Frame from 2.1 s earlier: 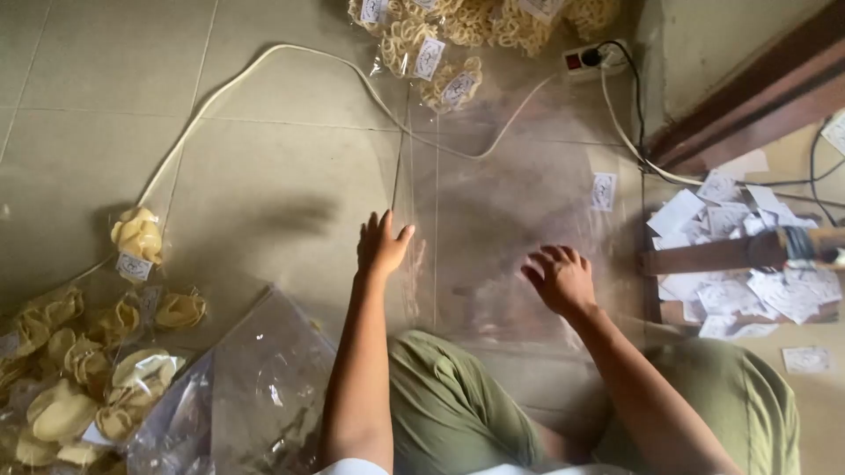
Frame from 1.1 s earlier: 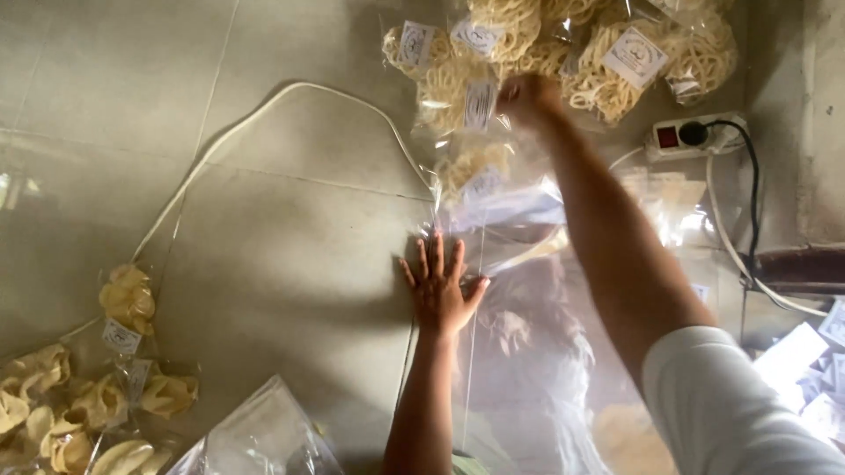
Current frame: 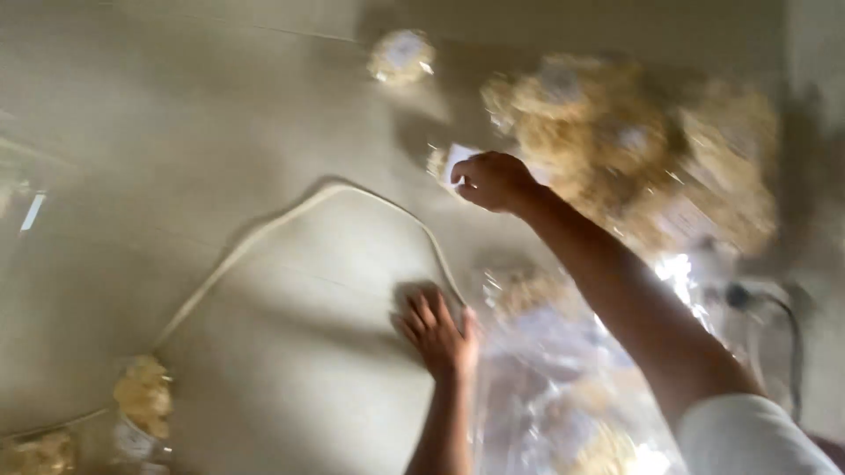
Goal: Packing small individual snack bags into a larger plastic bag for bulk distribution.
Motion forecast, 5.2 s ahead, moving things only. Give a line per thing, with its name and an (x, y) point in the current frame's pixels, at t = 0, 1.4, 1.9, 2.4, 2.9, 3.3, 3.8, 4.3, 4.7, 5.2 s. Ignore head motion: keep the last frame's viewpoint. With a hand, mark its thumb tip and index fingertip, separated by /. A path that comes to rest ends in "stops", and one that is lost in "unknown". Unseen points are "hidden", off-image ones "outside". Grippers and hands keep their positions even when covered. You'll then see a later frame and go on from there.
small packet of lattice crackers: hidden hidden (688, 221) (541, 242) (726, 431) outside outside outside outside outside
small packet of lattice crackers: hidden (584, 453) (584, 453) (584, 453) (584, 453) (619, 407) hidden hidden hidden hidden
small packet of lattice crackers: hidden (744, 189) (739, 129) stops
left hand: (468, 312)/(436, 294) (451, 280)/(419, 253) (448, 262)/(433, 249) (564, 295)/(507, 239) (624, 452)/(624, 407) (598, 421)/(621, 402) outside outside outside outside
right hand: (464, 188)/(457, 185) (729, 112)/(741, 101) (697, 164)/(695, 159) (575, 317)/(565, 255) outside/(788, 416) outside outside outside outside outside

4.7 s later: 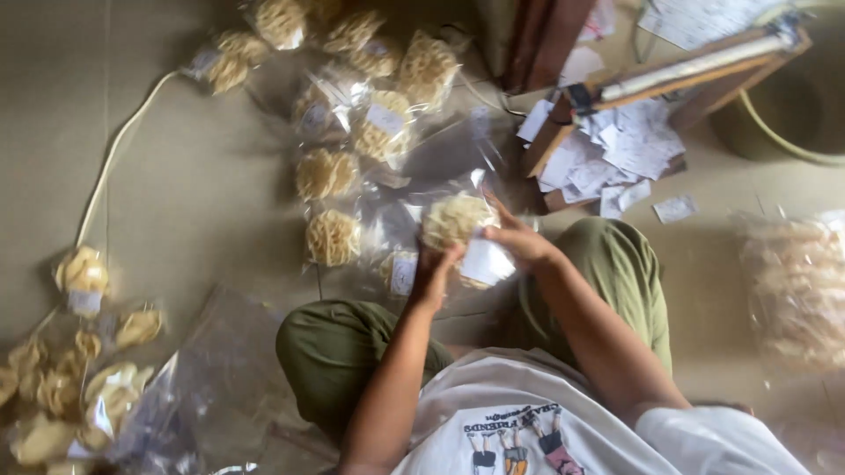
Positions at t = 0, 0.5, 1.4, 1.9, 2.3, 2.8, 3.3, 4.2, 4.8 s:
large clear plastic bag: (442, 178) (442, 178) (442, 178) (443, 193) (443, 196) (455, 187) (466, 184) (439, 191) (436, 177)
small packet of lattice crackers: (400, 272) (419, 285) hidden hidden hidden hidden hidden hidden hidden
small packet of lattice crackers: (459, 231) (491, 240) (440, 229) (513, 234) (505, 232) (487, 240) (492, 246) (491, 240) (488, 236)
left hand: (471, 240)/(440, 213) (420, 294)/(417, 252) (449, 255)/(405, 213) (455, 254)/(434, 215) (462, 256)/(442, 219) (428, 215)/(425, 207) (411, 191)/(411, 195) (435, 244)/(436, 242) (373, 124)/(345, 72)
right hand: (474, 229)/(477, 191) (481, 245)/(509, 203) (482, 221)/(472, 177) (555, 225)/(538, 221) (519, 221)/(538, 190) (480, 269)/(470, 217) (485, 273)/(466, 223) (481, 260)/(476, 207) (480, 263)/(475, 208)

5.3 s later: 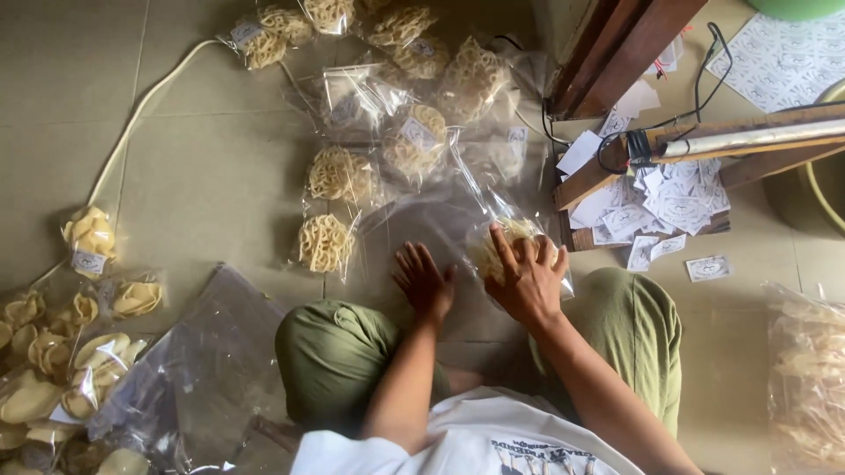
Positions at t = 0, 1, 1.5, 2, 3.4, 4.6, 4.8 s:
large clear plastic bag: (436, 205) (426, 210) (429, 207) (438, 207) (458, 231) (486, 273) (489, 274)
small packet of lattice crackers: (508, 253) (512, 264) (511, 261) (480, 286) (482, 235) (490, 223) (498, 224)
left hand: (455, 267)/(419, 246) (407, 265)/(401, 268) (401, 257)/(414, 271) (408, 280)/(431, 257) (502, 376)/(541, 349) (410, 292)/(419, 295) (410, 266)/(400, 270)
right hand: (494, 283)/(496, 224) (492, 284)/(507, 228) (491, 283)/(504, 224) (484, 305)/(477, 262) (465, 262)/(461, 210) (482, 264)/(467, 246) (482, 276)/(460, 261)

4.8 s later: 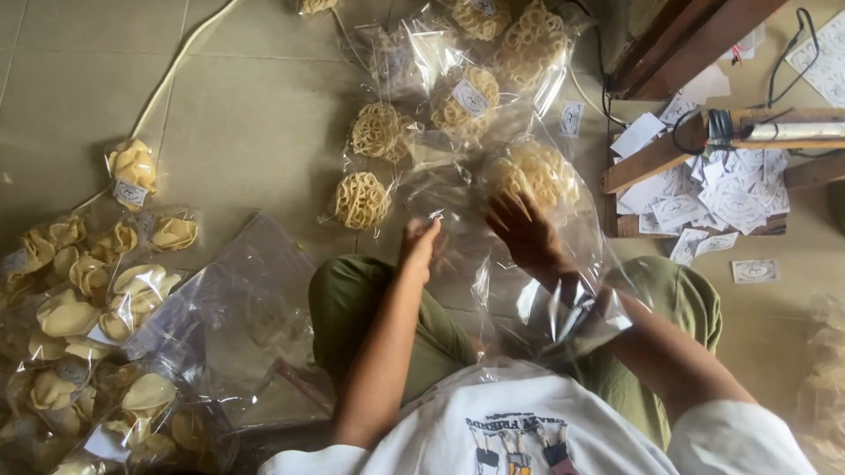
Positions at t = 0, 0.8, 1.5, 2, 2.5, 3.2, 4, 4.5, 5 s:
small packet of lattice crackers: (531, 181) (546, 161) stops
small packet of lattice crackers: (360, 199) (325, 136) (496, 138) (566, 166) (521, 129) (572, 125) (577, 107) (585, 104) (592, 122)
small packet of lattice crackers: (382, 132) (382, 132) (382, 132) (394, 125) (442, 95) hidden hidden hidden hidden
small packet of lattice crackers: (466, 102) (466, 102) (466, 102) (466, 102) (466, 102) (466, 102) (475, 23) outside (522, 114)
left hand: (436, 215)/(425, 219) (336, 163)/(295, 149) (496, 164)/(466, 105) (377, 129)/(360, 148) (413, 94)/(396, 88) (379, 78)/(374, 100) (414, 59)/(416, 66) (453, 81)/(365, 69) (502, 161)/(466, 106)
right hand: (508, 233)/(487, 215) (574, 249)/(556, 234) (515, 152)/(495, 133) (570, 206)/(573, 169) (516, 181)/(521, 140) (577, 151)/(574, 131) (580, 139)/(574, 120) (592, 141)/(578, 105) (599, 161)/(588, 132)

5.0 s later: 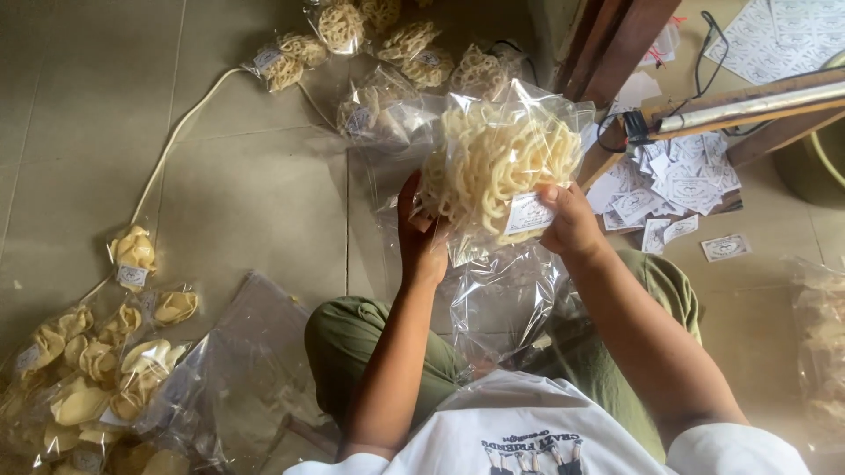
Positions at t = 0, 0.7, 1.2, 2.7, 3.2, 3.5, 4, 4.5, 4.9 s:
large clear plastic bag: (482, 270) (482, 270) (482, 270) (482, 270) (489, 247) (480, 244) (481, 236) (484, 226) (488, 228)
small packet of lattice crackers: (518, 169) (521, 187) (517, 190) (599, 211) (601, 378) (558, 330) (498, 296) (468, 228) (469, 245)
small packet of lattice crackers: (446, 178) (464, 177) (458, 176) (511, 191) hidden hidden hidden hidden hidden
left hand: (461, 212)/(422, 172) (455, 231)/(420, 192) (449, 241)/(418, 196) (452, 305)/(449, 273) (468, 318)/(482, 296) (456, 327)/(477, 287) (465, 339)/(478, 291) (497, 357)/(510, 321) (499, 356)/(507, 314)
right hand: (547, 196)/(532, 174) (552, 201)/(518, 179) (557, 209)/(518, 189) (605, 213)/(548, 195) (657, 371)/(611, 352) (584, 356)/(563, 310) (506, 323)/(506, 300) (453, 262)/(470, 232) (486, 279)/(479, 240)

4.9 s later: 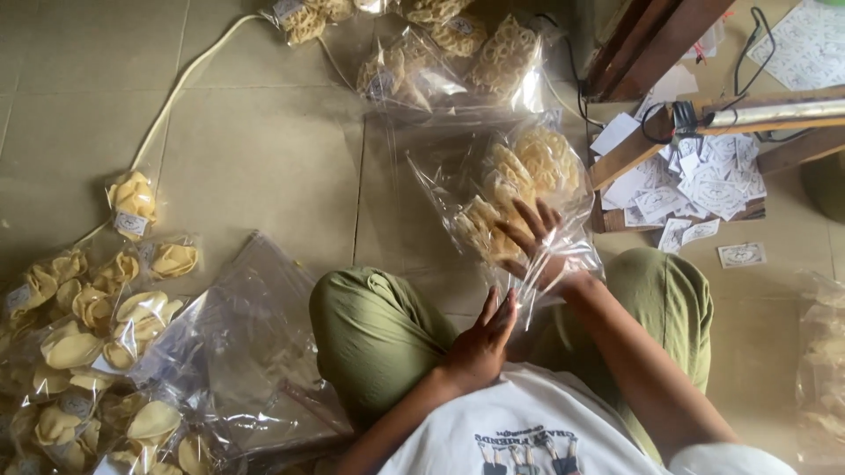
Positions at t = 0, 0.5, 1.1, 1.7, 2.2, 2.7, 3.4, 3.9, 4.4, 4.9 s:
large clear plastic bag: (508, 211) (509, 214) (512, 218) (501, 220) (511, 220) (503, 212) (503, 221) (506, 223) (475, 190) (475, 190)
small packet of lattice crackers: (486, 227) (467, 186) (464, 206) (451, 190) (445, 170) (447, 159) (443, 164) (439, 164) (430, 159) (430, 159)
left hand: (503, 343)/(518, 303) (523, 353)/(538, 324) (511, 348)/(528, 316) (490, 343)/(521, 322) (510, 177)/(506, 141) (517, 215)/(520, 165) (512, 202)/(503, 158) (484, 198)/(477, 151) (410, 173)/(389, 152) (392, 165)/(383, 164)
right hand: (500, 264)/(497, 222) (478, 212)/(507, 180) (492, 239)/(515, 247) (465, 242)/(466, 239) (491, 227)/(498, 234) (497, 213)/(485, 216) (501, 287)/(512, 244) (526, 380)/(499, 350) (531, 55)/(536, 39) (557, 17)/(555, 21)

